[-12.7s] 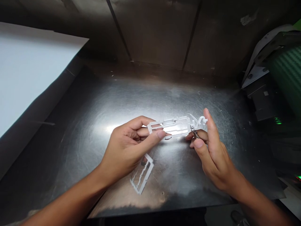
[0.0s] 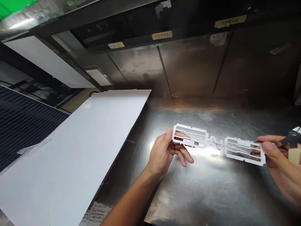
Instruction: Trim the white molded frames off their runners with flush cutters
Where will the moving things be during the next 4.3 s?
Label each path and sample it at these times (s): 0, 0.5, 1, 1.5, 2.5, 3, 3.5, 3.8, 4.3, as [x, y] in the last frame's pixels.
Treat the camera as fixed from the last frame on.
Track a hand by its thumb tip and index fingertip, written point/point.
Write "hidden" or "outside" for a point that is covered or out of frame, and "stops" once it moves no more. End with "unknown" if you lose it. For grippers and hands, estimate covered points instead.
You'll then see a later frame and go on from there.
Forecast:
flush cutters: hidden hidden [286, 141] [288, 141] hidden hidden [282, 137] [278, 139] [285, 141]
white molded frame with runner: [245, 151] [256, 153] [263, 150] [261, 150] [253, 151] [245, 150] [246, 149] [245, 148] [253, 154]
white molded frame: [190, 136] [192, 137] [195, 141] [189, 139] [188, 132] [194, 135] [191, 138] [191, 139] [192, 136]
left hand: [173, 126]/[188, 141] [174, 128]/[191, 141] [179, 135]/[195, 145] [185, 135]/[193, 142] [178, 124]/[186, 133] [174, 127]/[184, 140] [176, 130]/[182, 146] [179, 131]/[184, 149] [180, 129]/[187, 141]

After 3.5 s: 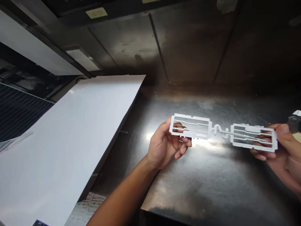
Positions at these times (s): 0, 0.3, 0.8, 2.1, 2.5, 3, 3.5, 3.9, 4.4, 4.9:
flush cutters: [295, 124] [294, 126] outside outside [231, 152] [232, 153] [231, 154] [217, 163] [208, 176] [252, 146]
white molded frame with runner: [254, 137] [254, 137] [261, 143] [232, 114] [264, 123] [269, 131] [267, 134] [243, 138] [212, 139] [203, 133]
white molded frame: [190, 127] [189, 128] [189, 126] [185, 132] [194, 143] [197, 147] [197, 149] [185, 186] stops
left hand: [173, 117]/[180, 135] [177, 117]/[182, 139] [178, 118]/[186, 131] [198, 132]/[192, 126] [206, 143]/[202, 135] [210, 147]/[207, 140] [211, 147]/[207, 140] [211, 144]/[206, 137] [213, 150]/[204, 155] [215, 148]/[209, 145]
right hand: [270, 130]/[268, 142] [273, 127]/[270, 147] outside/[276, 149] [277, 139]/[266, 134] [234, 155]/[228, 166] [234, 156]/[233, 170] [233, 158]/[234, 171] [218, 172]/[220, 173] [206, 187]/[213, 185] [228, 150]/[230, 151]

